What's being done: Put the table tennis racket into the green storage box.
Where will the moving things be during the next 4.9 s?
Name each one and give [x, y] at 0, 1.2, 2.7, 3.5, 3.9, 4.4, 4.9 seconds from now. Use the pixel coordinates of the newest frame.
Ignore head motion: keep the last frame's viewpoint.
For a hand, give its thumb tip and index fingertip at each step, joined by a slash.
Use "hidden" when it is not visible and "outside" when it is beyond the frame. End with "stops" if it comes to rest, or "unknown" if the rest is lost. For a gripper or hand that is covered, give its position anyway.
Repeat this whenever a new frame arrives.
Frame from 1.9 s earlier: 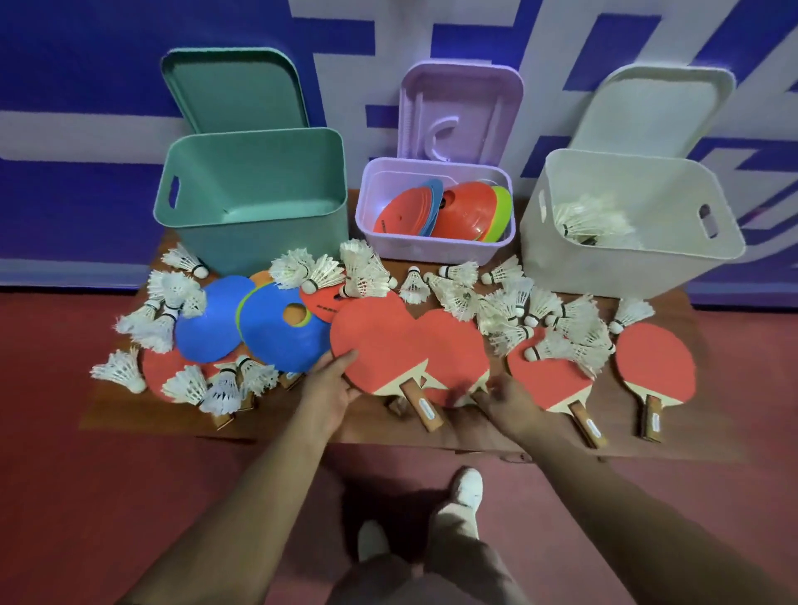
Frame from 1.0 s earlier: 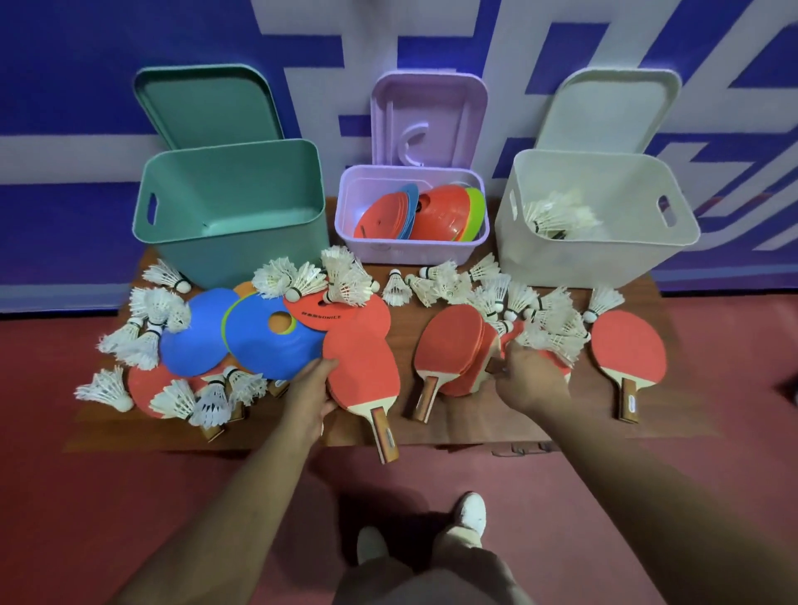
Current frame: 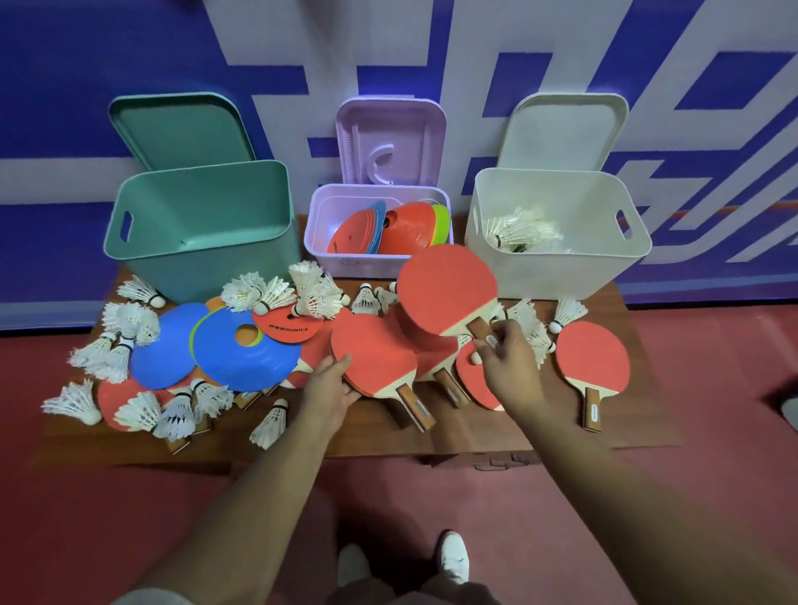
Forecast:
red table tennis racket: [373, 358] [342, 412] [152, 212] [199, 232] [214, 258] hidden hidden
red table tennis racket: [446, 291] [360, 390] [164, 204] [202, 229] [216, 256] hidden hidden
red table tennis racket: [425, 347] [418, 341] [186, 196] [208, 228] [220, 256] [221, 249] [221, 249]
left hand: [353, 358]/[354, 348] [324, 415]/[321, 410] [133, 221]/[130, 203] [179, 238]/[183, 233] [191, 263]/[189, 266] [189, 233]/[195, 227] [253, 305]/[238, 297]
right hand: [479, 341]/[488, 335] [454, 388]/[454, 391] [195, 208]/[221, 195] [220, 232]/[231, 210] [231, 252]/[244, 240] [254, 228]/[249, 220] [295, 303]/[313, 310]

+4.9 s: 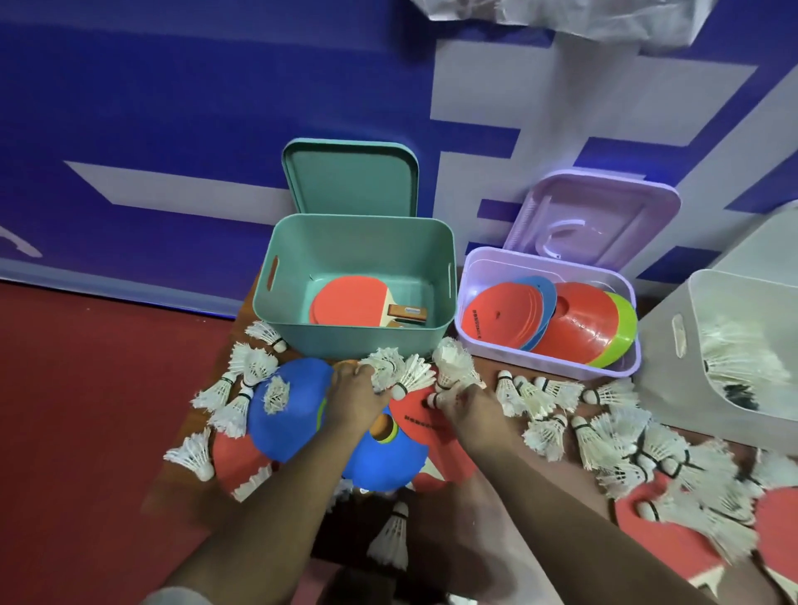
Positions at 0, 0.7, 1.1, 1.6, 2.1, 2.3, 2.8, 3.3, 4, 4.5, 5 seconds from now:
bunch of white shuttlecocks: [418, 372] [423, 371] [442, 399] [442, 403] [390, 389] [402, 386] [476, 386] [475, 412] [617, 385] [750, 357] [733, 368]
left hand: [390, 388]/[371, 370] [409, 399]/[401, 393] [447, 437]/[426, 371] [450, 445]/[449, 416] [391, 414]/[384, 382] [406, 414]/[395, 381] [460, 424]/[463, 388] [490, 454]/[477, 414] [639, 434]/[631, 384] outside/[785, 346] [768, 394]/[756, 352]
right hand: [441, 401]/[457, 410] [461, 358]/[469, 364] [481, 399]/[478, 397] [488, 419]/[487, 416] [466, 384]/[464, 387] [479, 369]/[481, 379] [554, 416]/[560, 410] [575, 449]/[568, 427] [752, 387]/[733, 373] outside outside

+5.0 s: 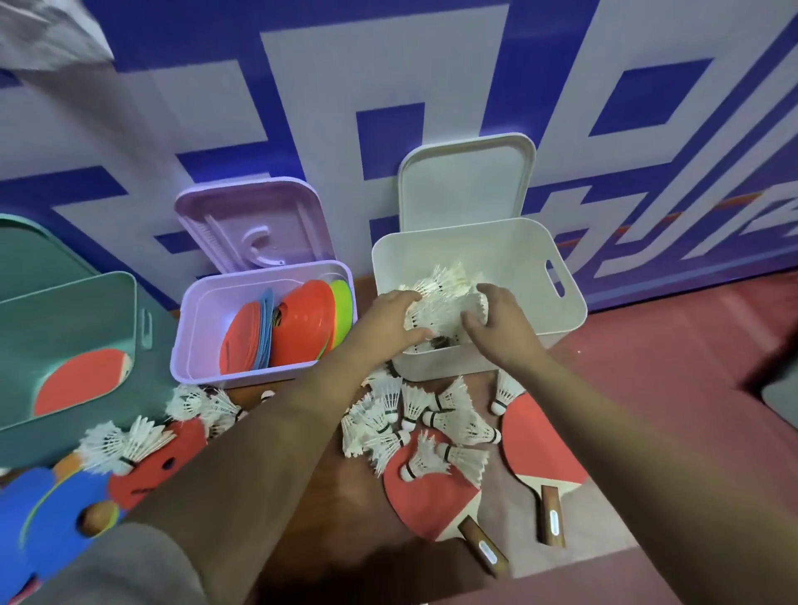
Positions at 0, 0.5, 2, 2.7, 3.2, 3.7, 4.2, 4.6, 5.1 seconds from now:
bunch of white shuttlecocks: [430, 430] [422, 443] [360, 462] [393, 438] [429, 409] [388, 418] [379, 405] [428, 323] [470, 264]
left hand: [427, 333]/[419, 298] [392, 446]/[394, 436] [362, 509]/[360, 463] [411, 479]/[394, 441] [441, 450]/[419, 412] [404, 463]/[382, 426] [386, 456]/[371, 416] [407, 367]/[403, 326] [446, 281]/[448, 241]
right hand: [467, 314]/[477, 289] [461, 452]/[473, 430] [413, 457]/[430, 424] [489, 404]/[486, 405] [460, 408]/[456, 405] [457, 424]/[468, 442] [492, 377]/[487, 383] [488, 307]/[485, 316] [492, 273]/[506, 253]

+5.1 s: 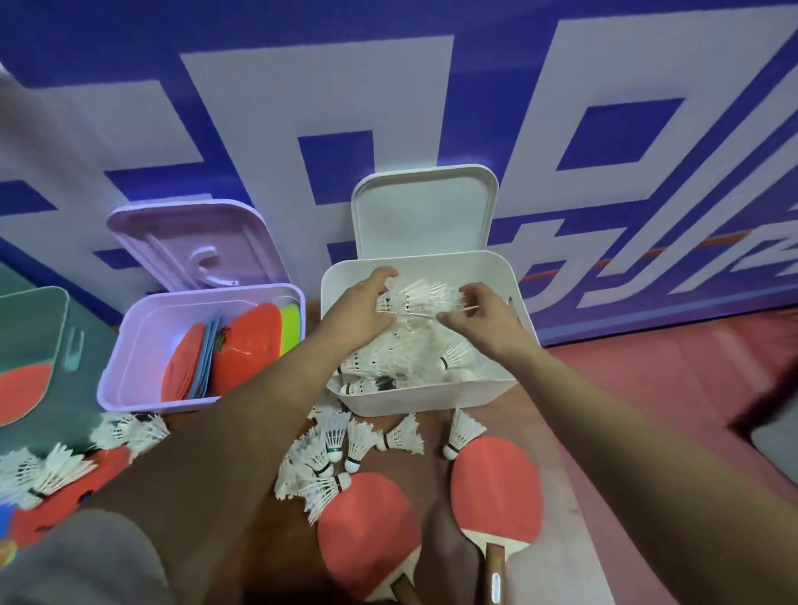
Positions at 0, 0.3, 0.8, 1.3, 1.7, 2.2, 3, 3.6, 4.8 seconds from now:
bunch of white shuttlecocks: [420, 299] [418, 309] [402, 305] [402, 305] [402, 305] [402, 305] [402, 305] [402, 305] hidden
bunch of white shuttlecocks: [312, 480] [312, 480] [312, 480] [318, 481] [304, 492] [186, 509] [261, 477] [274, 474] [425, 307]
left hand: [393, 316]/[397, 274] [409, 323]/[405, 293] [339, 390]/[338, 372] [320, 512]/[312, 471] [300, 517]/[296, 483] [168, 504]/[184, 491] [230, 490]/[236, 485] [193, 462]/[214, 434] [412, 322]/[399, 297]
right hand: [438, 312]/[458, 290] [427, 326]/[449, 304] [394, 394]/[396, 360] [352, 499]/[360, 478] [316, 497]/[306, 496] [309, 471]/[303, 448] [236, 474]/[261, 460] [259, 469]/[278, 456] [468, 307]/[472, 298]

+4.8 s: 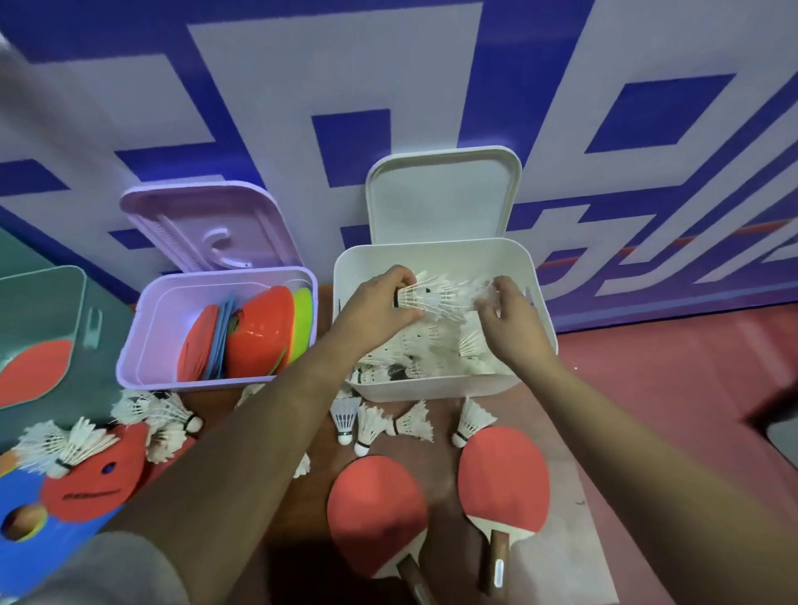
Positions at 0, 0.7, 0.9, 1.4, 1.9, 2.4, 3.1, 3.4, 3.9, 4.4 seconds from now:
bunch of white shuttlecocks: [391, 424] [391, 424] [391, 424] [387, 424] [381, 429] [275, 450] [185, 472] [206, 467] [277, 440] [269, 422]
left hand: [425, 312]/[413, 286] [414, 320]/[414, 303] [363, 381]/[367, 371] [372, 437]/[356, 432] [368, 450]/[361, 437] [279, 482]/[282, 440] [186, 514]/[183, 471] [198, 507]/[201, 459] [251, 483]/[260, 435] [257, 469]/[256, 428]
right hand: [483, 298]/[487, 289] [491, 331]/[500, 301] [442, 393]/[438, 383] [422, 437]/[427, 431] [413, 444]/[407, 451] [284, 459]/[282, 466] [266, 476]/[293, 460] [247, 472]/[255, 447] [300, 415]/[322, 399] [349, 428]/[349, 421]

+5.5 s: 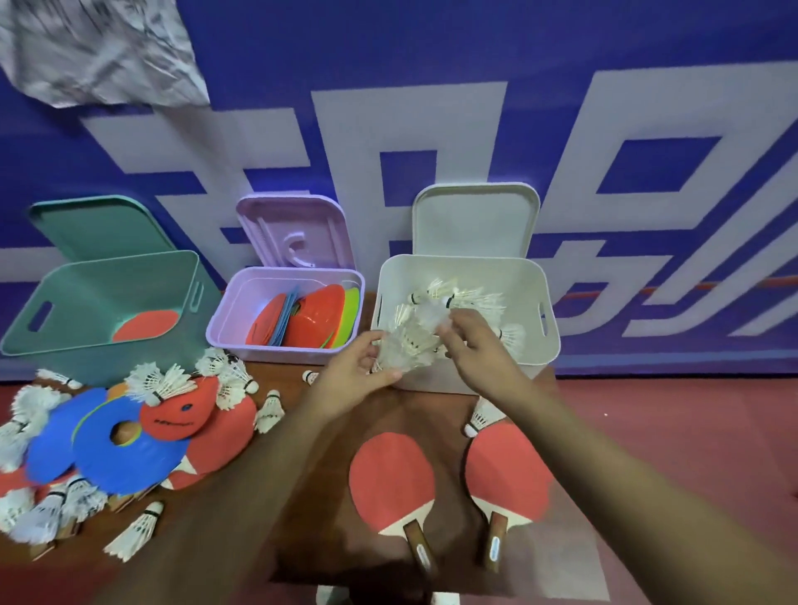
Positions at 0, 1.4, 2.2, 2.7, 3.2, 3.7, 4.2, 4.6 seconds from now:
red table tennis racket: [391, 483] [391, 483] [459, 494] [580, 493] [564, 475] [357, 441] [65, 466] [41, 426]
red table tennis racket: [509, 473] [509, 473] [509, 473] [501, 468] [501, 467] [299, 457] outside [3, 446]
bunch of white shuttlecocks: [413, 337] [517, 332] [517, 332] [517, 332] [517, 332] [517, 332] hidden hidden
left hand: [401, 377]/[395, 342] [379, 416]/[381, 414] [412, 464]/[414, 461] [489, 466]/[467, 473] [487, 473]/[479, 464] [291, 475]/[291, 452] outside outside
right hand: [439, 326]/[436, 341] [461, 422]/[461, 421] [495, 515]/[497, 522] [614, 521]/[609, 522] [602, 496]/[603, 503] [394, 453]/[389, 457] [78, 482]/[88, 468] [53, 426]/[63, 409]

